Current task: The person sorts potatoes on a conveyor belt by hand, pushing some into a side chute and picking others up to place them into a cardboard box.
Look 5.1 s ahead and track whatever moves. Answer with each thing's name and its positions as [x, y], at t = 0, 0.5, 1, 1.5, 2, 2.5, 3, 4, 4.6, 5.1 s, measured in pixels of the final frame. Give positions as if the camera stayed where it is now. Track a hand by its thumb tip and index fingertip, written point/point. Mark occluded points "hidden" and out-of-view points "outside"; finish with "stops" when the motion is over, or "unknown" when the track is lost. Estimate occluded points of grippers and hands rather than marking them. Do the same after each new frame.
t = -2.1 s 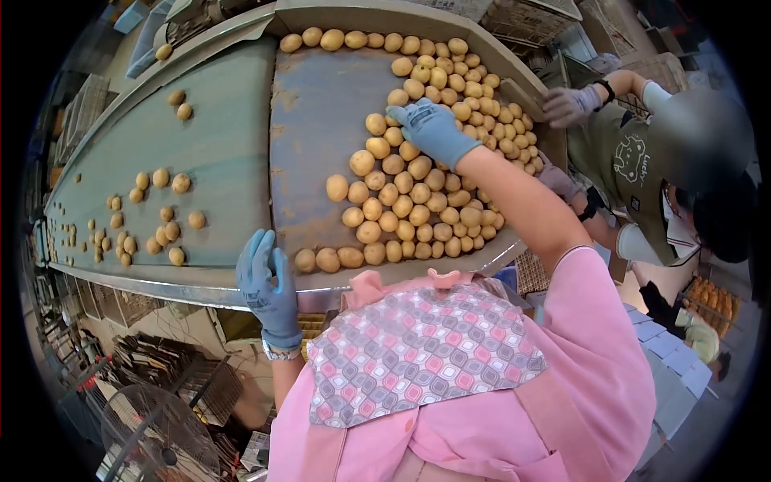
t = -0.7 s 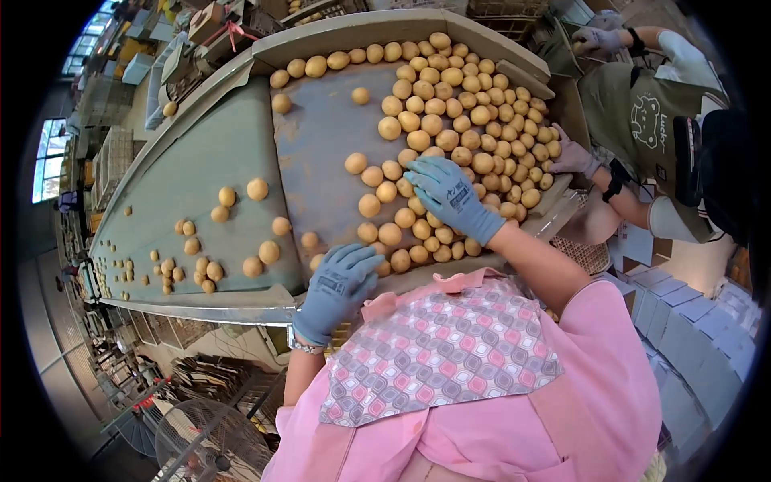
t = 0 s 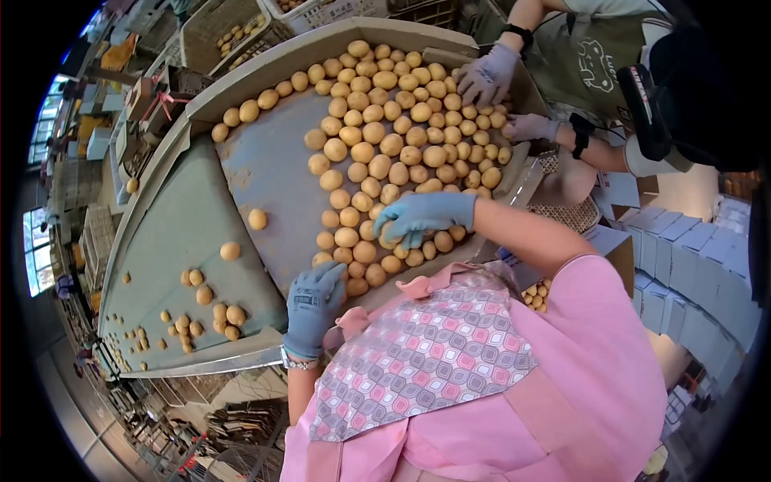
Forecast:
potato with a dark spot: hidden hidden hidden hidden hidden [313, 212] [313, 212] [313, 212] [313, 212] [316, 160]
left hand: [340, 285]/[340, 267] [352, 299]/[366, 270] [248, 230]/[239, 197] [318, 267]/[329, 233] [367, 248]/[377, 209] [263, 184]/[246, 151] [274, 266]/[274, 231] [234, 326]/[215, 307] [216, 335]/[200, 317] [208, 340]/[192, 322]
right hand: [381, 220]/[372, 222] [399, 238]/[388, 226] [470, 221]/[462, 209] [465, 226]/[456, 214] [463, 230]/[454, 218] [463, 234]/[455, 223] [461, 236]/[452, 218] [333, 290]/[321, 257] [331, 219]/[319, 214] [324, 167]/[315, 155]

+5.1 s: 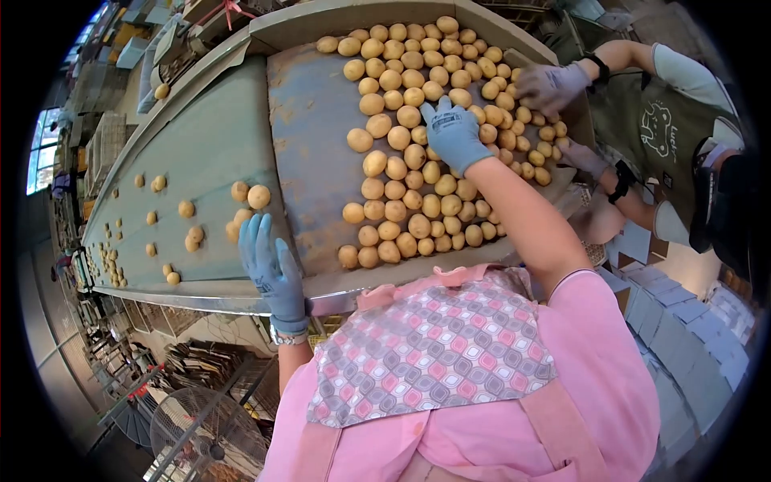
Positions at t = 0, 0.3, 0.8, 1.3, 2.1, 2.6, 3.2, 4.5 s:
potato with a dark spot: [430, 116] [434, 92] hidden hidden hidden hidden hidden hidden
yellow potato: hidden hidden [417, 70] [404, 83] hidden hidden hidden hidden
yellow potato: hidden hidden hidden hidden hidden [398, 185] [368, 219] hidden
left hand: [279, 242]/[267, 218] [274, 244]/[263, 219] [264, 248]/[255, 225] [257, 253]/[250, 230] [222, 265]/[214, 242] [213, 268]/[206, 246] [203, 273]/[196, 251] [181, 286]/[175, 264]
right hand: [438, 124]/[431, 112] [424, 94]/[427, 82] [421, 77]/[416, 64] [410, 65]/[393, 72] [382, 103]/[379, 93] [388, 196]/[384, 182] [366, 230]/[356, 216] [392, 276]/[377, 261]

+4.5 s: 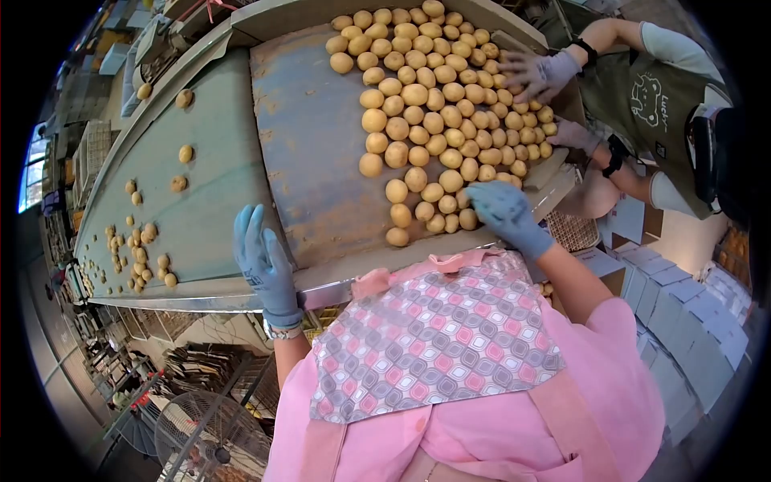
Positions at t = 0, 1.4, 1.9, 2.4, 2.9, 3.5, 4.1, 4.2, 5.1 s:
yellow potato: hidden [396, 243] [392, 260] hidden hidden hidden hidden hidden hidden
left hand: [264, 233]/[258, 210] [222, 254]/[217, 230] [205, 260]/[200, 237] [186, 273]/[180, 250] [166, 283]/[160, 261] [151, 294]/[145, 272] [139, 302]/[132, 283] [137, 302]/[130, 283] [151, 276]/[136, 247]
right hand: [473, 212]/[462, 199] [428, 246]/[423, 244] [401, 268]/[383, 244] [338, 98]/[331, 93] [257, 109]/[252, 85] [253, 262]/[239, 248] [277, 271]/[261, 262] [269, 260]/[260, 254] [230, 167]/[224, 141]

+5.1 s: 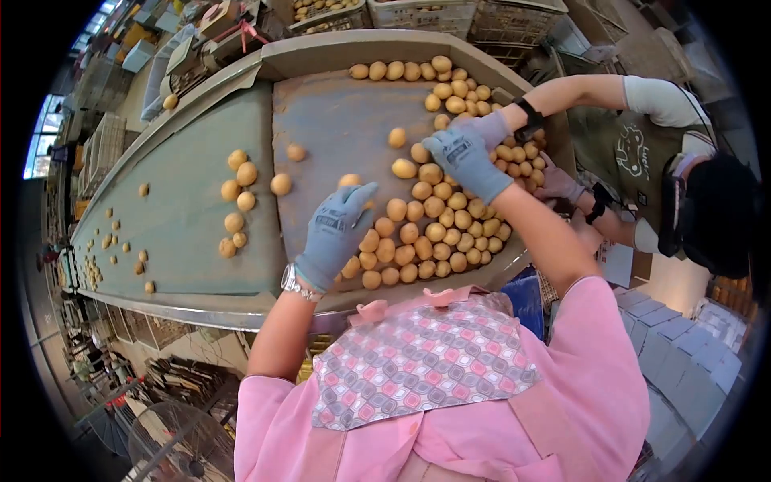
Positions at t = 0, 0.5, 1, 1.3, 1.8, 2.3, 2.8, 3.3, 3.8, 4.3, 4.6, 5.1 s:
left hand: [371, 214]/[376, 186] [282, 258]/[266, 234] [241, 276]/[236, 257] [235, 278]/[230, 260] [218, 283]/[215, 264] [205, 291]/[201, 272] [193, 296]/[189, 277] [189, 298]/[186, 279] [178, 301]/[171, 282] [177, 306]/[153, 277] [275, 311]/[282, 275] [250, 158]/[259, 124]
right hand: [435, 162]/[430, 144] [402, 61]/[387, 56] [364, 219]/[347, 211] [314, 218]/[294, 209] [303, 113]/[290, 102] [339, 256]/[321, 229] [311, 262]/[297, 237] [392, 273]/[388, 258] [311, 242]/[309, 201] [400, 299]/[399, 280] [401, 296]/[402, 278] [403, 294]/[403, 276]

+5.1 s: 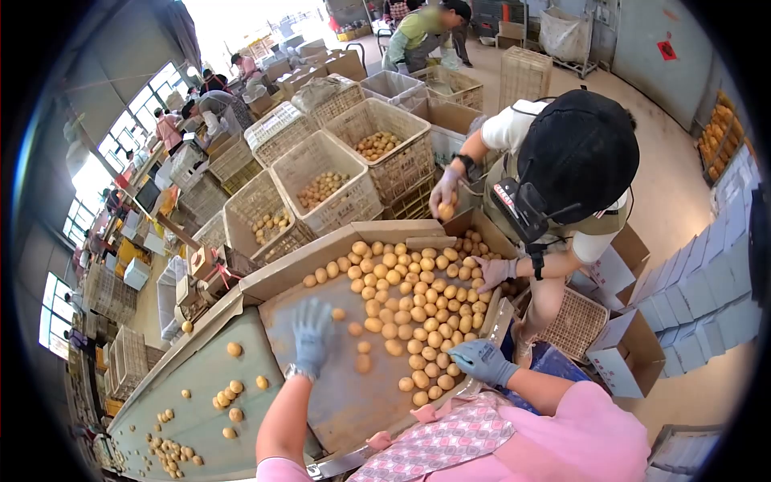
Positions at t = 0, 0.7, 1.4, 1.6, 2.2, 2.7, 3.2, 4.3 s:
yellow potato: hidden hidden hidden hidden [343, 324] [350, 308] [340, 330] hidden
left hand: [336, 327]/[336, 306] [317, 391]/[310, 370] [293, 431]/[279, 418] [290, 432]/[278, 420] [277, 438]/[265, 427] [270, 441]/[258, 429] [261, 448]/[249, 435] [236, 457]/[226, 444]
right hand: [456, 361]/[451, 353] [458, 354]/[453, 347] [392, 368]/[386, 363] [388, 367]/[383, 369] [391, 385]/[377, 365] [348, 305]/[342, 302] [342, 323]/[333, 328] [327, 350]/[318, 347]

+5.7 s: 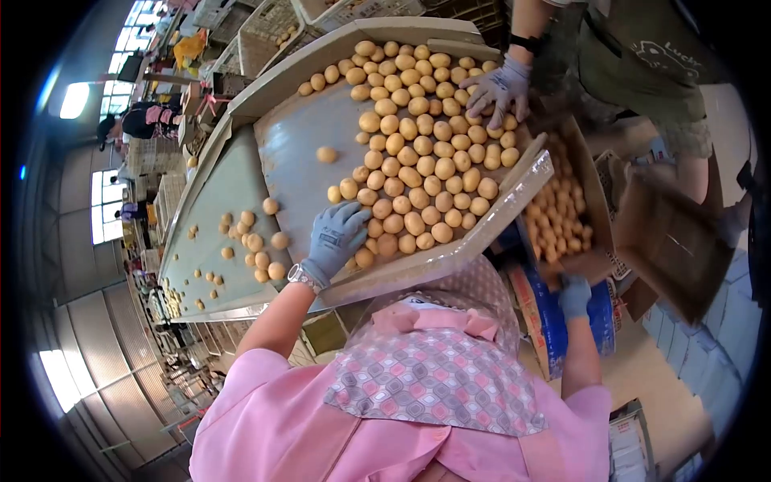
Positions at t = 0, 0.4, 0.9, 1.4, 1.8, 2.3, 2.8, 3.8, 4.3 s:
cardboard box of potatoes: [564, 205] [574, 304] [566, 305] [566, 305] hidden hidden hidden hidden hidden
small orange-brown potato: hidden hidden hidden [264, 273] [265, 276] [271, 237] hidden hidden hidden
left hand: [365, 230]/[367, 214] [365, 229]/[367, 209] [355, 224]/[348, 206] [270, 279]/[258, 271] [271, 282]/[257, 275] [280, 249]/[261, 235] [313, 246]/[300, 223] [238, 238]/[234, 224] [239, 239]/[235, 225]
right hand: [563, 282]/[561, 276] [581, 351]/[581, 353] [388, 262]/[379, 259] [370, 245]/[367, 244] [363, 202]/[356, 194] [353, 149]/[347, 138] [327, 239]/[317, 224] [343, 239]/[321, 217] [326, 248]/[303, 230]

